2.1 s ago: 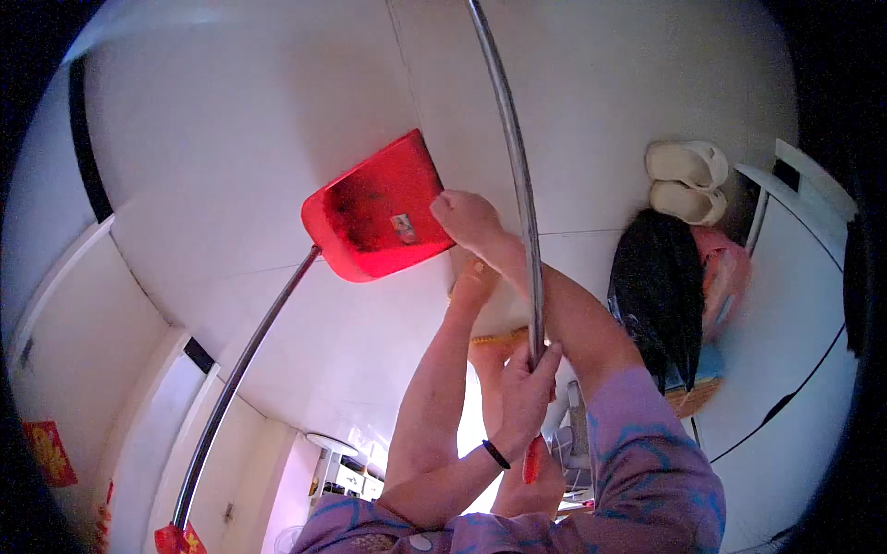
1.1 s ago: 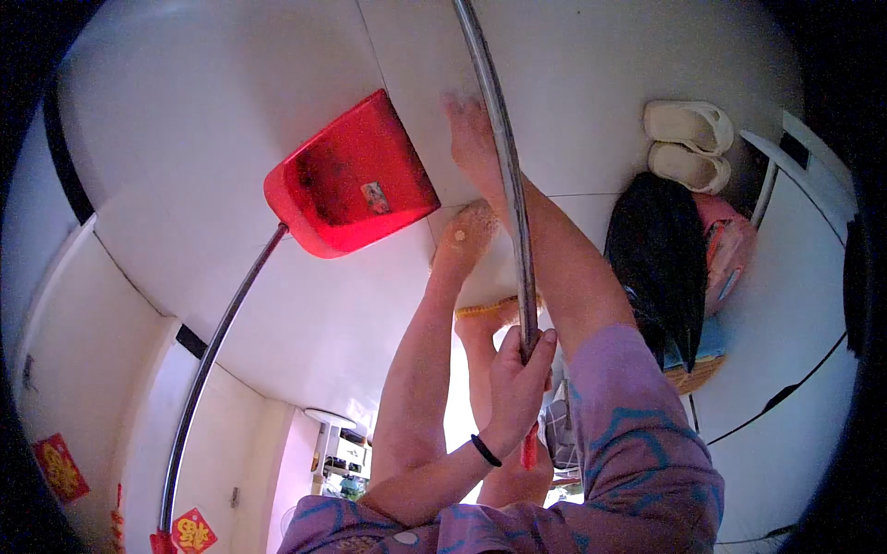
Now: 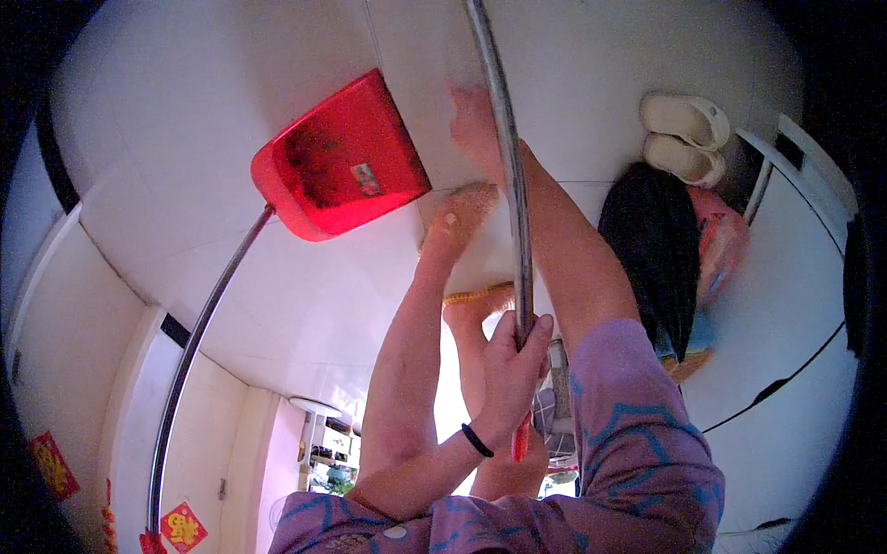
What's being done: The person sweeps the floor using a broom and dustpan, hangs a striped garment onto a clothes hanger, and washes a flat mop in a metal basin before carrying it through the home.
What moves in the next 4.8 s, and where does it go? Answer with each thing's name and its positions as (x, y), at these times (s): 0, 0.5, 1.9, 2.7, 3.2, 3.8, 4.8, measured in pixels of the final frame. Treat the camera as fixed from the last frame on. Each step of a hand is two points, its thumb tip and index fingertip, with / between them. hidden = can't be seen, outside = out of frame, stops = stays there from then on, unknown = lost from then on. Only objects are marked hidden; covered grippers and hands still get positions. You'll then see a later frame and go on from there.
red long-handled dustpan: (338, 161) (338, 161) (296, 259) (290, 269) (302, 286) (298, 308) (216, 385)
red broom with metal handle: (511, 166) (584, 230) outside outside outside outside outside
left hand: (545, 320)/(542, 336) (589, 345)/(594, 325) (161, 552)/(145, 518) (151, 523)/(142, 498) (152, 524)/(143, 498) (149, 526)/(137, 499) (175, 520)/(176, 503)
right hand: (462, 116)/(455, 94) (573, 443)/(587, 407) outside outside outside outside outside

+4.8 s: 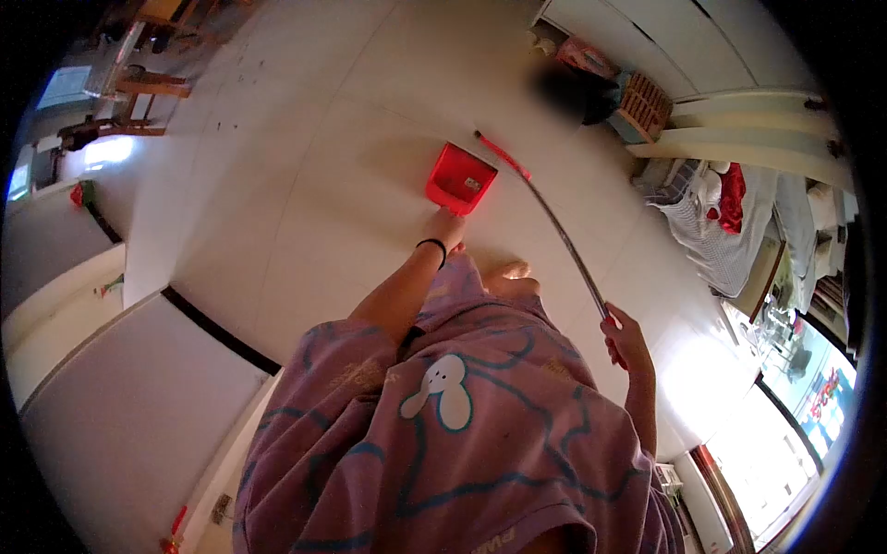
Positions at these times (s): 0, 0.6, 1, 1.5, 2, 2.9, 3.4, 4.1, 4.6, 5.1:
red long-handled dustpan: (460, 180) (462, 182) (411, 194) (395, 198) (368, 174) (312, 102) (314, 109) stops
red broom with metal handle: (563, 235) (556, 269) (598, 328) (525, 248) (459, 167) outside (403, 50) (422, 57) stops
left hand: (461, 221)/(461, 228) (439, 220)/(437, 218) (351, 257)/(350, 247) (327, 257)/(327, 249) (306, 237)/(307, 236) (230, 112)/(231, 118) (316, 62)/(317, 62) (351, 68)/(342, 62) stops
right hand: (601, 323)/(604, 304) (588, 366)/(592, 350) (600, 354)/(600, 362) (527, 300)/(524, 297) (540, 259)/(534, 240) (406, 1)/outside (379, 89)/(389, 94) (374, 87)/(379, 92) stops

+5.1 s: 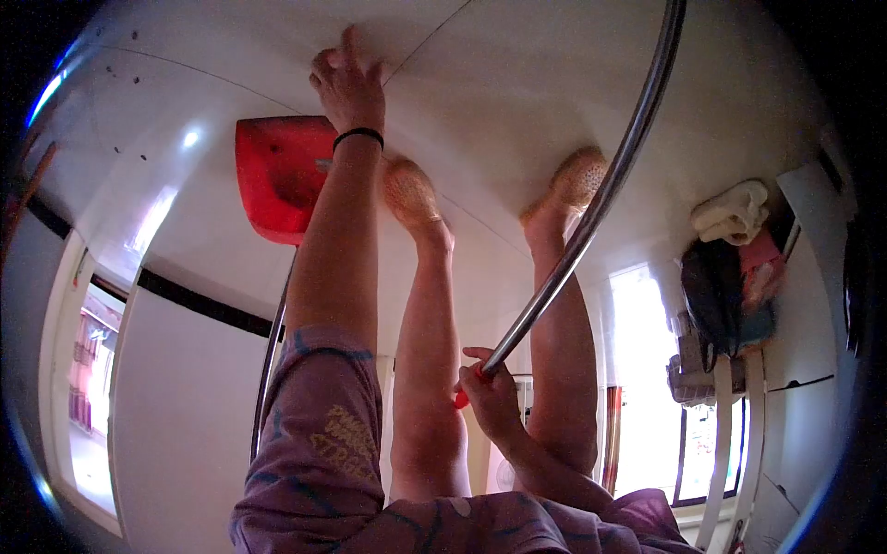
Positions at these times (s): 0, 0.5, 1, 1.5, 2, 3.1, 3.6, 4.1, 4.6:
red long-handled dustpan: (283, 177) (283, 177) (283, 177) (283, 177) (291, 190) (600, 315) (609, 360) (621, 380) (642, 384)
red broom with metal handle: (613, 180) (606, 176) (795, 460) outside outside (469, 475) (485, 473) (521, 463) (561, 455)
left hand: (379, 64)/(357, 35) (395, 103)/(373, 93) (379, 473)/(379, 462) (226, 537)/(225, 506) (221, 439)/(226, 437) (519, 486)/(521, 485) (588, 485)/(592, 480) (615, 477)/(616, 473) (635, 465)/(637, 462)
right hand: (465, 372)/(466, 356) (464, 371)/(479, 346) (614, 535)/(670, 508) outside outside (447, 487)/(447, 480) (478, 476)/(475, 479) (521, 463)/(519, 464) (562, 454)/(560, 456)

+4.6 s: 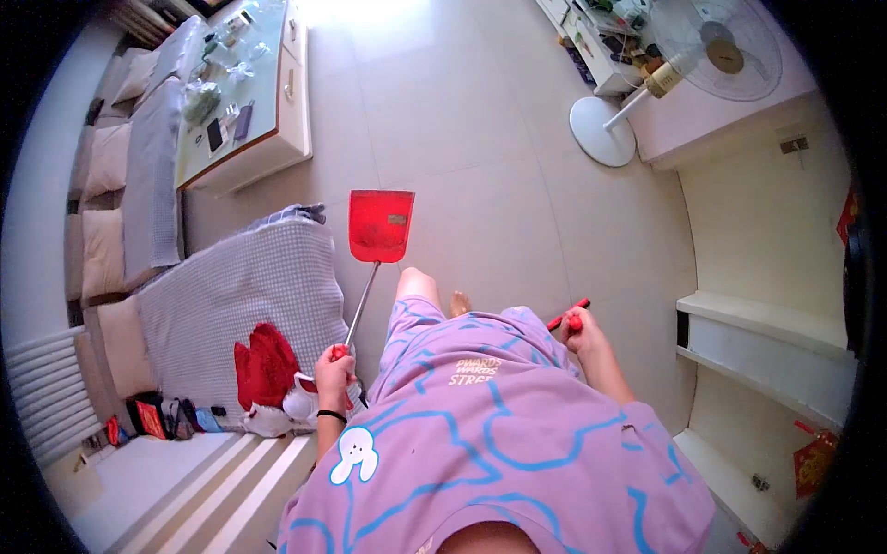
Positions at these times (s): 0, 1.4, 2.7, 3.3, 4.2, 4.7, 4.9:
red long-handled dustpan: (380, 227) (354, 27) outside outside outside outside outside
red broom with metal handle: (570, 319) outside outside outside outside outside outside
left hand: (350, 360)/(347, 350) outside outside outside outside stops
right hand: (569, 310)/(573, 316) outside outside outside outside outside outside

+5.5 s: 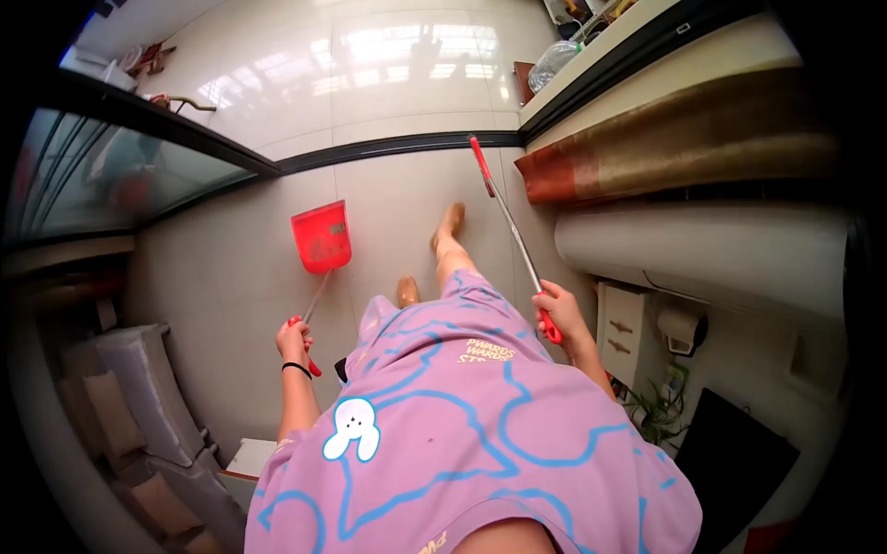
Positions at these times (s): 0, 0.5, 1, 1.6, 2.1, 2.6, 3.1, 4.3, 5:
red long-handled dustpan: (322, 238) (325, 144) (298, 109) (282, 116) (278, 138) (290, 109) (327, 56) (403, 13) (404, 13)
red broom with metal handle: (513, 229) (411, 77) (398, 65) (250, 62) (256, 85) (393, 51) (465, 51) (501, 48) (436, 33)
left hand: (304, 326)/(301, 319) (311, 245)/(302, 243) (281, 196)/(279, 195) (298, 183)/(296, 187) (314, 195)/(311, 199) (281, 180)/(281, 180) (281, 113)/(282, 111) (345, 7)/(350, 11) (374, 2)/(374, 4)
right hand: (537, 298)/(540, 281) (449, 108)/(452, 111) (451, 69)/(450, 75) (277, 62)/(281, 68) (289, 75)/(288, 82) (453, 44)/(452, 50) (525, 71)/(523, 72) (488, 75)/(501, 77) (426, 52)/(438, 66)

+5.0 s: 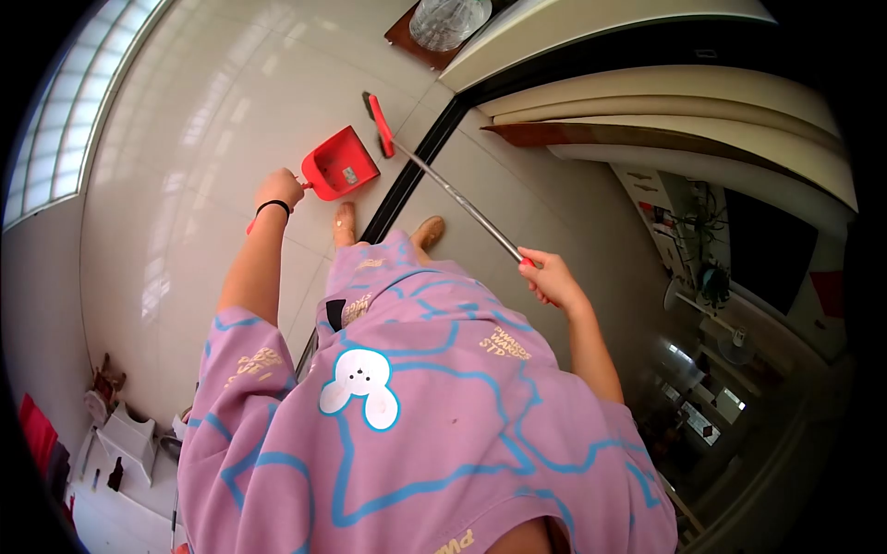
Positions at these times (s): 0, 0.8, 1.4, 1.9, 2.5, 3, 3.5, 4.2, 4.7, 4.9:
red long-handled dustpan: (340, 165) (329, 165) (243, 176) (174, 161) (137, 194) (132, 138) (134, 43) (130, 19) (116, 35) (120, 34)
red broom with metal handle: (453, 193) (420, 213) (262, 186) (147, 159) (128, 67) outside hidden hidden outside outside
left hand: (295, 189)/(292, 187) (293, 179)/(293, 180) (238, 239)/(239, 240) (190, 238)/(199, 242) (155, 258)/(156, 266) (120, 203)/(121, 209) (89, 97)/(87, 105) (82, 79)/(79, 85) stops
right hand: (522, 268)/(520, 252) (470, 274)/(468, 251) (380, 248)/(369, 218) (226, 134)/(227, 132) (155, 71)/(163, 76) outside outside outside outside outside

